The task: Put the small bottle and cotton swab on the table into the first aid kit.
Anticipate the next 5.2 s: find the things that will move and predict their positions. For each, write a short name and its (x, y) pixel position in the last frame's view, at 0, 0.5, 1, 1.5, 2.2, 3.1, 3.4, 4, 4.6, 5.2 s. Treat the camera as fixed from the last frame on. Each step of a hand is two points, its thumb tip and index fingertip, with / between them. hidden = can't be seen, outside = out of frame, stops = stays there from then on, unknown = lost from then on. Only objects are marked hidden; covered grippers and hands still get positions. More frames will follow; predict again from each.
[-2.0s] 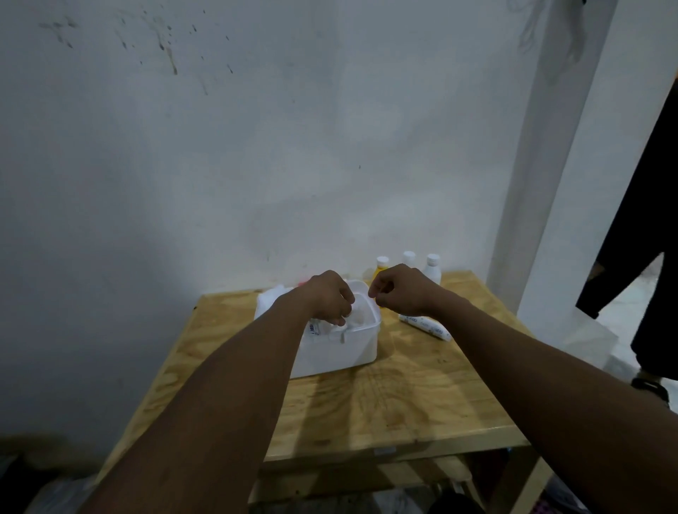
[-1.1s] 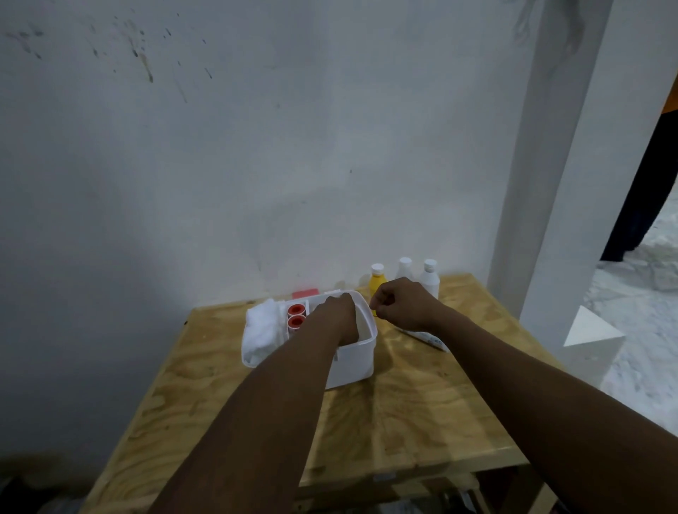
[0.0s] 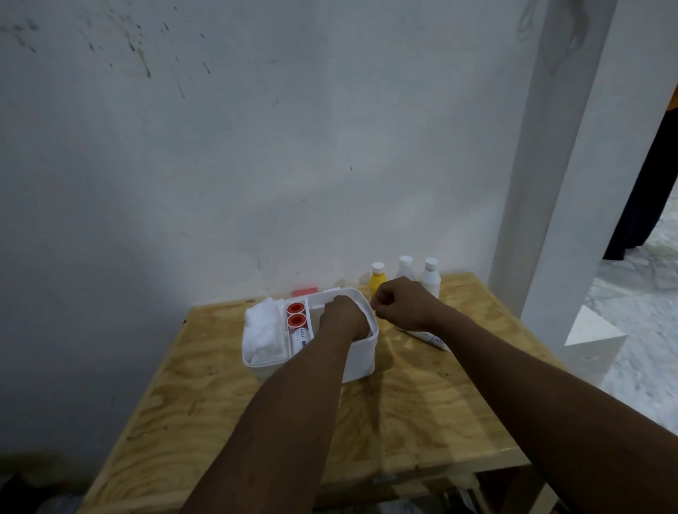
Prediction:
small yellow bottle: (378, 280) (378, 280) (378, 280) (378, 280) (378, 280) (378, 280) (378, 280) (378, 280) (382, 287) (362, 253)
white printed tube of cotton swabs: (428, 339) (428, 339) (428, 339) (428, 339) (428, 339) (428, 339) (428, 339) (428, 339) (427, 342) (396, 267)
left hand: (358, 325)/(347, 316) (359, 340)/(346, 327) (359, 341)/(356, 328) (355, 340)/(348, 332) (344, 338)/(340, 334) (348, 342)/(344, 340) (348, 331)/(342, 331) (370, 284)/(367, 287) (378, 282)/(382, 261) (358, 237)/(355, 226)
right hand: (376, 306)/(374, 310) (370, 305)/(363, 301) (359, 323)/(366, 322) (362, 333)/(360, 315) (358, 337)/(362, 335) (360, 331)/(364, 334) (366, 323)/(366, 328) (404, 287)/(402, 291) (406, 325)/(401, 312) (389, 257)/(395, 244)

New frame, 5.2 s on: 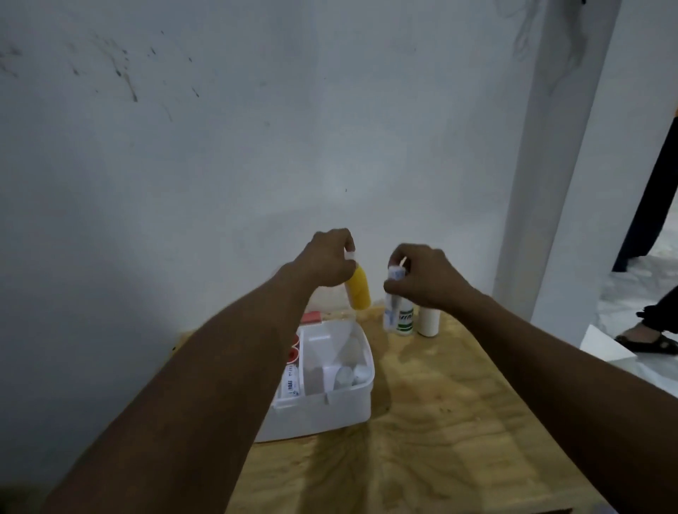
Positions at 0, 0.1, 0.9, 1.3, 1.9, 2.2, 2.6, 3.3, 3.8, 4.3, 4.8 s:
small yellow bottle: (357, 284) (342, 278) (333, 359) (336, 356) (345, 355) (347, 352) stops
white printed tube of cotton swabs: (393, 297) (370, 287) (354, 364) (353, 365) (355, 362) (350, 364) stops
white bottle with green label: (405, 316) (405, 316) (405, 316) (405, 316) (405, 316) (405, 316) (405, 316) (404, 305) (318, 279) (302, 335) (310, 371)
plain white bottle: (429, 319) (429, 319) (429, 319) (429, 319) (429, 319) (429, 319) (429, 319) (430, 306) (357, 262) (326, 313) (328, 337)
left hand: (353, 263)/(350, 251) (337, 253)/(336, 242) (335, 342)/(339, 330) (334, 350)/(341, 332) (345, 355)/(353, 336) (333, 342)/(347, 329) (349, 298)/(352, 294) (406, 297)/(408, 282) (327, 258)/(321, 245) (311, 309)/(307, 295) (320, 350)/(315, 333)
right hand: (385, 286)/(391, 271) (372, 275)/(377, 263) (347, 364)/(347, 354) (352, 359)/(351, 353) (359, 357)/(356, 352) (359, 342)/(358, 344) (394, 305)/(392, 308) (429, 293)/(427, 284) (366, 237)/(368, 230) (330, 292)/(330, 283) (330, 330)/(326, 317)

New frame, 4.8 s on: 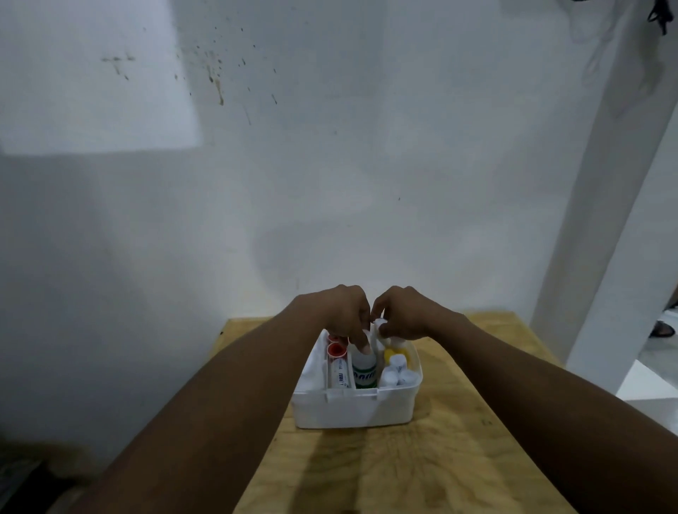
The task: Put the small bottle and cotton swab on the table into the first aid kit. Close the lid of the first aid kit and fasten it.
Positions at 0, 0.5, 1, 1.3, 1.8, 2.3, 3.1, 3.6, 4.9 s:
clear kit lid with red handle and latch: (351, 313) (351, 313) (351, 313) (351, 313) (346, 312) (343, 286) (350, 342) (349, 352) (346, 352)
left hand: (369, 348)/(363, 331) (371, 353)/(362, 339) (373, 357)/(365, 341) (329, 311)/(328, 311) (316, 298)/(302, 327) (299, 267)/(296, 297) (316, 340)/(298, 326) (310, 367)/(294, 338) (293, 331)/(286, 337)
right hand: (377, 330)/(373, 318) (372, 335)/(369, 322) (377, 328)/(371, 321) (391, 303)/(386, 303) (387, 297)/(400, 316) (390, 289)/(390, 292) (434, 354)/(398, 314) (390, 348)/(388, 340) (359, 389)/(369, 327)

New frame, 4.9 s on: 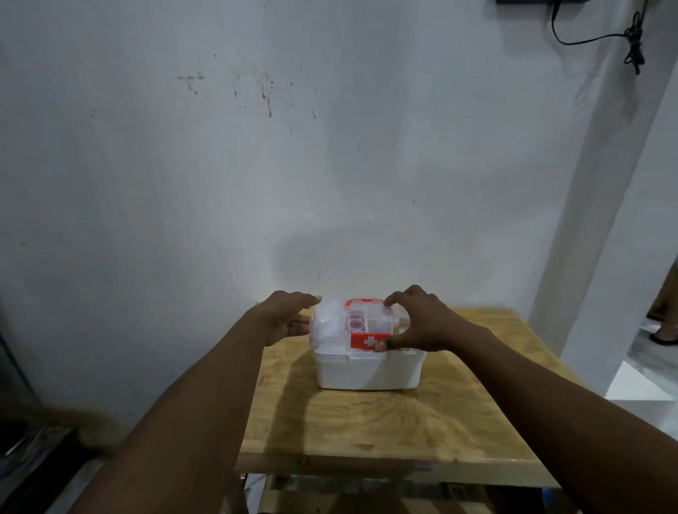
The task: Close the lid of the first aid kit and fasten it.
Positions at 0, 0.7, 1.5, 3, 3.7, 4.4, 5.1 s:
left hand: (322, 302)/(314, 309) (326, 307)/(320, 312) (329, 300)/(322, 310) (327, 314)/(311, 319) (332, 308)/(324, 294) (340, 311)/(334, 293) (361, 317)/(347, 293)
right hand: (377, 346)/(385, 302) (393, 358)/(382, 299) (376, 353)/(371, 296) (359, 368)/(366, 326) (363, 360)/(368, 307) (361, 340)/(368, 308) (369, 360)/(384, 302)

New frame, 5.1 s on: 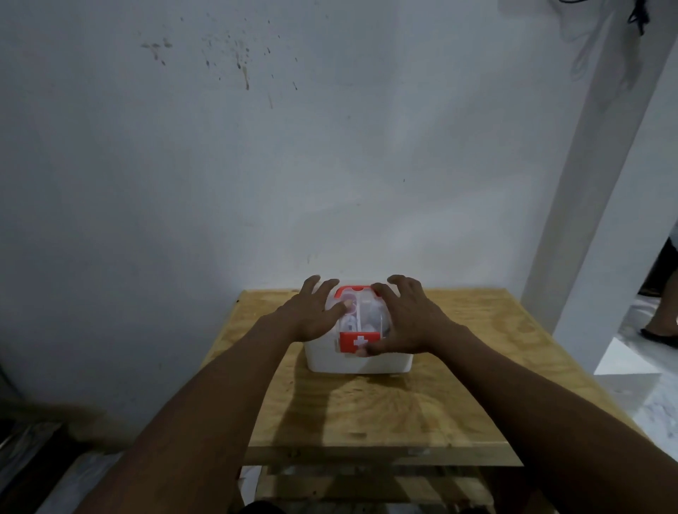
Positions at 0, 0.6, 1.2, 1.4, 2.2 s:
white first aid kit box: (359, 341) (358, 341) (361, 337) (371, 314) (381, 285)
clear kit lid with red handle and latch: (359, 312) (358, 312) (360, 308) (372, 286) (381, 264)
left hand: (351, 303)/(336, 278) (350, 297)/(322, 276) (338, 310)/(325, 305) (354, 287)/(341, 282) (371, 259)/(349, 262)
right hand: (360, 348)/(374, 286) (358, 352)/(380, 278) (395, 296)/(404, 299) (406, 277)/(408, 288) (405, 249)/(412, 260)

